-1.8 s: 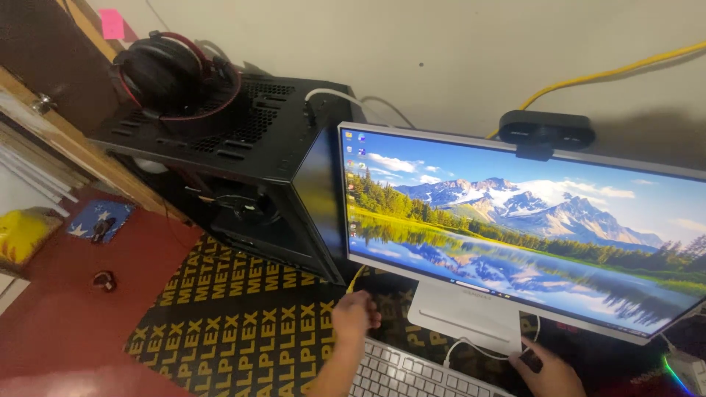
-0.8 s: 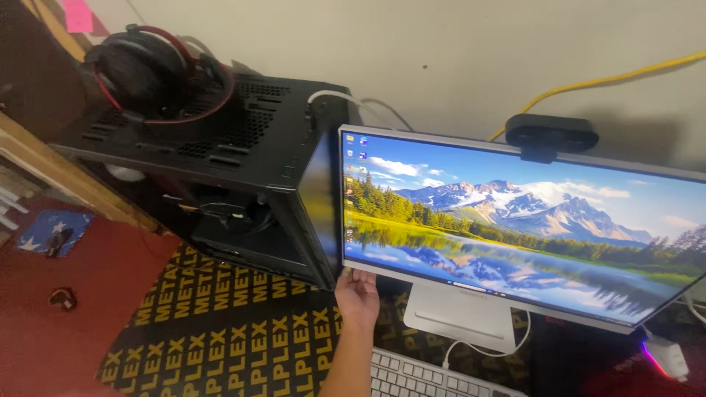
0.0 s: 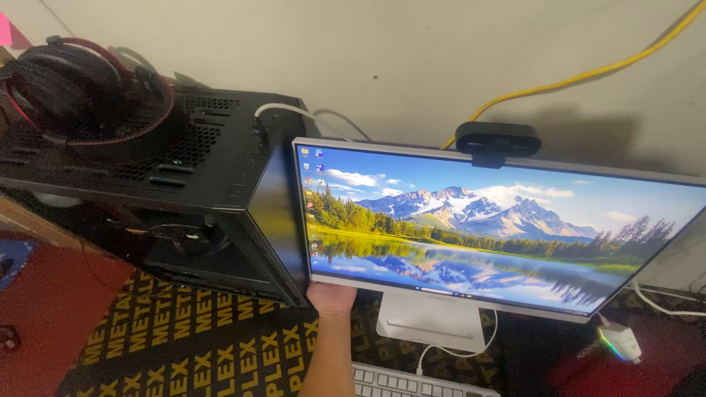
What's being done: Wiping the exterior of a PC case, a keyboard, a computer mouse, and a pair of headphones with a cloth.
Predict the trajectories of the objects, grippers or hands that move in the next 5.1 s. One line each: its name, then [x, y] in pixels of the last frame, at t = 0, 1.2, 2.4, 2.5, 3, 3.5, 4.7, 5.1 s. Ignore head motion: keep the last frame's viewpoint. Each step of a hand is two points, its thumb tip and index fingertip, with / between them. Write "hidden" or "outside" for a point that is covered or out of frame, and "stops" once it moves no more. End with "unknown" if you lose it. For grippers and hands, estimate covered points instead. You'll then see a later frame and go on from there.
white keyboard: [419, 388] [419, 388] [428, 377] [422, 370] [418, 389] [444, 371] [417, 356] [417, 354]
black cloth: hidden hidden outside outside outside outside [490, 392] [492, 395]
left hand: [324, 266]/[340, 245] [304, 335]/[314, 329] [349, 342]/[336, 330] [340, 338]/[329, 328] [340, 355]/[328, 343] [355, 338]/[344, 321] [349, 331]/[335, 322] [350, 327]/[340, 320]
right hand: [348, 260]/[339, 248] outside/[534, 393] outside/[513, 386] [501, 391]/[506, 373] outside outside/[544, 386] [498, 374]/[502, 365] [497, 373]/[503, 361]

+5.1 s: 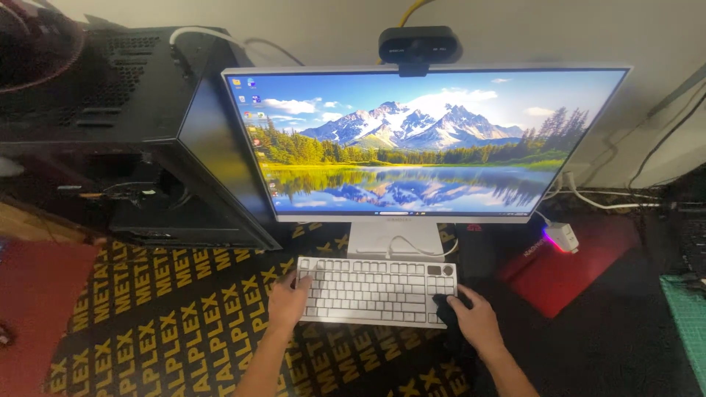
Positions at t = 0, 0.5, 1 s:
black cloth: [448, 318] [420, 371] outside
left hand: [309, 277]/[301, 273] [419, 363]/[407, 345] outside
right hand: [450, 297]/[457, 287] [425, 363]/[426, 351] outside

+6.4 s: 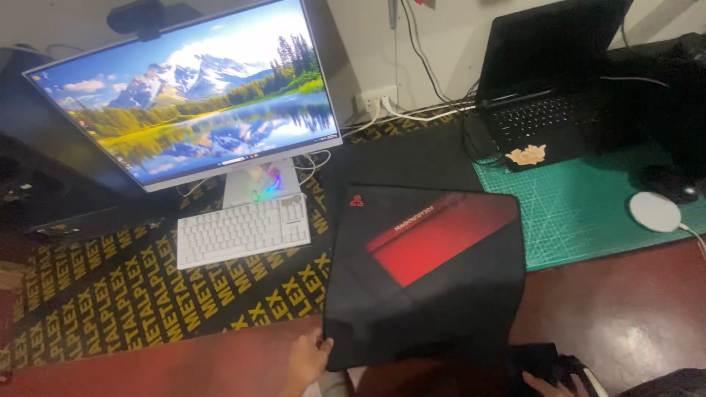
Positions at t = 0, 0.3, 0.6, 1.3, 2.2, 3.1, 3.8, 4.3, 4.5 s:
black cloth: [534, 367] [495, 359] outside [405, 260] [345, 198] [487, 224] [521, 269] [547, 306] [480, 328]
black and red mouse pad: [425, 276] [421, 265] [425, 264] [413, 259] [400, 255] [399, 250] [412, 247] [415, 239] [412, 239]
left hand: [330, 340]/[323, 340] [316, 303]/[311, 303] [354, 215]/[355, 208] [360, 191]/[358, 188] [357, 187]/[361, 185] [359, 185]/[361, 183] [358, 184]/[359, 183] [423, 187]/[418, 171] [435, 178]/[426, 177]
right hand: [537, 390]/[532, 373] [507, 372]/[494, 353] outside/[442, 396] [402, 253]/[434, 257] [358, 208]/[360, 192] [490, 232]/[500, 222] [449, 204]/[453, 185] [541, 322]/[573, 306] [480, 338]/[510, 330]

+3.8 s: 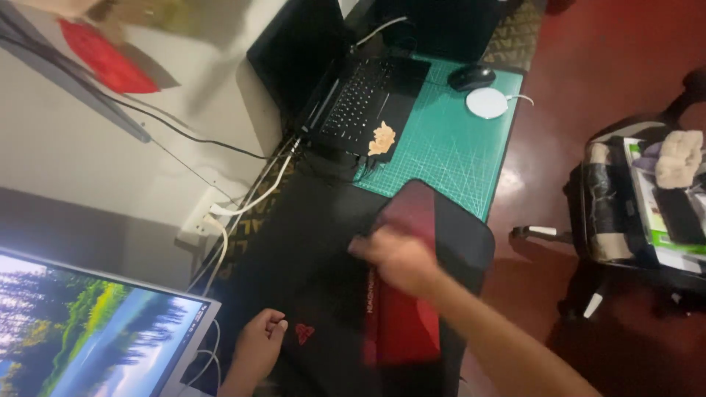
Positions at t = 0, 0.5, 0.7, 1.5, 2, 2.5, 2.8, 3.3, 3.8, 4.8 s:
black cloth: [501, 241] [544, 245] [528, 314] [535, 340] [368, 383] outside [512, 379] [514, 353] [467, 264] [472, 255]
black and red mouse pad: [392, 309] [400, 309] [396, 310] [395, 318] [392, 316] [385, 310] [384, 312] [382, 311] [373, 313] [370, 305]
left hand: [284, 320]/[283, 317] [353, 260]/[328, 249] [351, 240]/[339, 246] [305, 265]/[299, 271] [292, 264]/[287, 268] [286, 262]/[281, 267] [284, 263]/[278, 266] [283, 259]/[277, 263] [278, 261]/[273, 264] [276, 259]/[270, 264]
right hand: [388, 249]/[371, 230] [555, 261]/[559, 228] [539, 323]/[544, 289] [537, 361]/[538, 322] outside outside outside/[519, 367] [519, 381]/[526, 338] [488, 281]/[492, 264] [486, 267]/[489, 255]

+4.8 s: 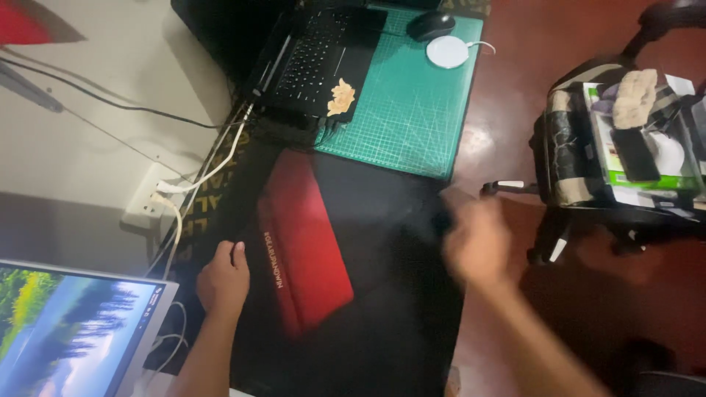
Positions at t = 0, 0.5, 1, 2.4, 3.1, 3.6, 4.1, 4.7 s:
black cloth: [439, 218] hidden hidden [227, 260] [230, 257] [232, 256] [223, 254] [176, 250]
black and red mouse pad: [344, 281] [346, 288] [311, 281] [287, 266] [284, 266] [288, 261] [287, 261] [270, 245]
left hand: [239, 246]/[234, 252] [237, 258]/[225, 257] [276, 341]/[259, 331] [187, 323]/[180, 317] [183, 343]/[158, 363] [191, 330]/[154, 377] [148, 363]/[139, 360] [155, 364]/[146, 366]
right hand: [453, 228]/[455, 217] [521, 288]/[526, 280] [428, 228]/[430, 216] [204, 265]/[200, 260] [204, 262]/[204, 255] [204, 260]/[203, 253] [198, 257]/[201, 252] [169, 252]/[170, 247]

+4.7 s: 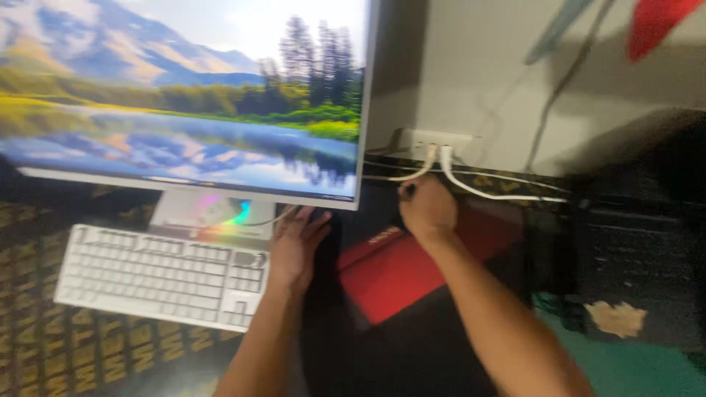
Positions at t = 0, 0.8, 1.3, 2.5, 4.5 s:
black cloth: [407, 196] outside outside outside outside
black and red mouse pad: [430, 303] [416, 310] [409, 334] [407, 322] [399, 332]
left hand: [301, 214]/[297, 200] outside/[247, 389] outside outside outside
right hand: [405, 191]/[409, 189] outside outside outside outside

